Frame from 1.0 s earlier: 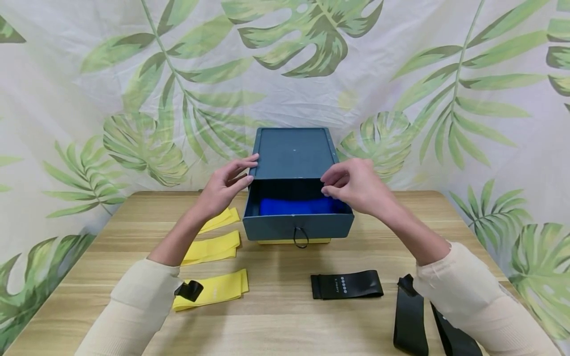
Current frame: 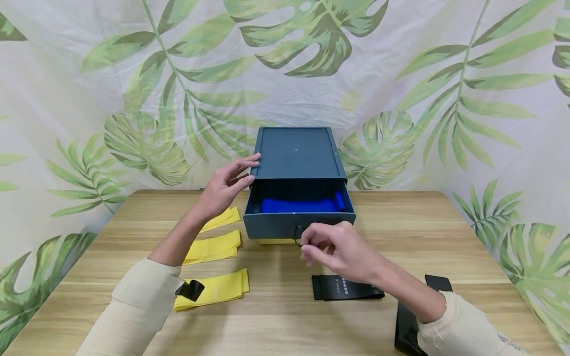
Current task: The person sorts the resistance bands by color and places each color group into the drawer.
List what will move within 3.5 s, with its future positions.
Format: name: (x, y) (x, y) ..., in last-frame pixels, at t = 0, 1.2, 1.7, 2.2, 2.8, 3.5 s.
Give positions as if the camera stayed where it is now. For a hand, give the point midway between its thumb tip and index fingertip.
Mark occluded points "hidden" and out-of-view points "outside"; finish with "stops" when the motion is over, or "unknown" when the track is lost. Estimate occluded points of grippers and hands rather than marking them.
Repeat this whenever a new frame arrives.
dark teal top drawer: (299, 223) (299, 193) stops
dark teal middle drawer: hidden (296, 219) (296, 217) (297, 230) (297, 247) (297, 258)
right hand: (288, 249) (293, 215) (282, 236) unknown

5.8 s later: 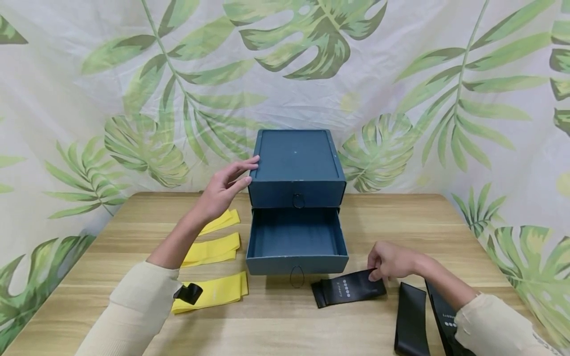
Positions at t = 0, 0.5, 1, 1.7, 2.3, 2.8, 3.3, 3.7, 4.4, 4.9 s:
black resistance band: hidden hidden hidden (371, 231) (366, 217) (350, 206) (315, 208) (281, 219) (284, 242) (290, 247)

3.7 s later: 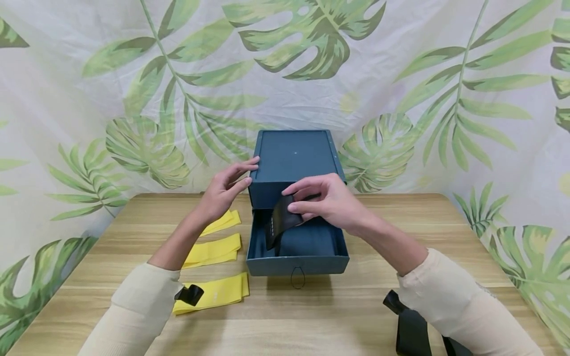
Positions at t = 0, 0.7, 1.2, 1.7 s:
black resistance band: (281, 220) (284, 242) (290, 247) (291, 247)
right hand: (273, 201) (278, 223) (295, 230) (297, 232)

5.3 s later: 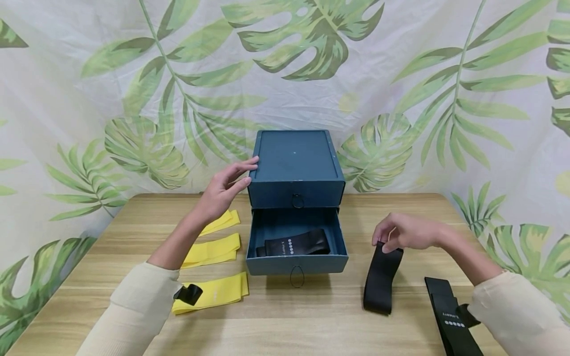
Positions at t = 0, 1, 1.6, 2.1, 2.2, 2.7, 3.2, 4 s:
black resistance band: (381, 278) (370, 232) (339, 218) (312, 219) (309, 216) (270, 224) (292, 239) (294, 245)
right hand: (361, 248) (356, 208) (332, 195) (306, 192) (298, 192) (261, 205) (290, 220) (302, 223)

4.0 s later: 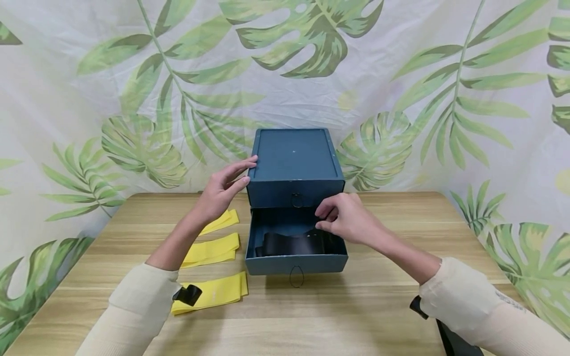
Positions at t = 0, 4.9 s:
black resistance band: (455, 341) (399, 282)
right hand: (302, 222) (379, 240)

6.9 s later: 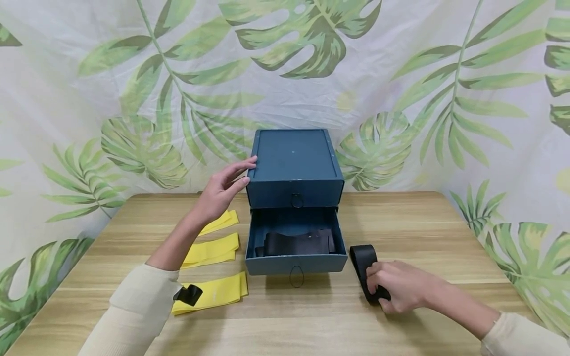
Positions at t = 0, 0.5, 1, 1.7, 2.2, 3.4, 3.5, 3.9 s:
black resistance band: hidden (366, 252) (378, 224) (361, 196) (315, 204) (290, 240) (291, 242) (294, 245)

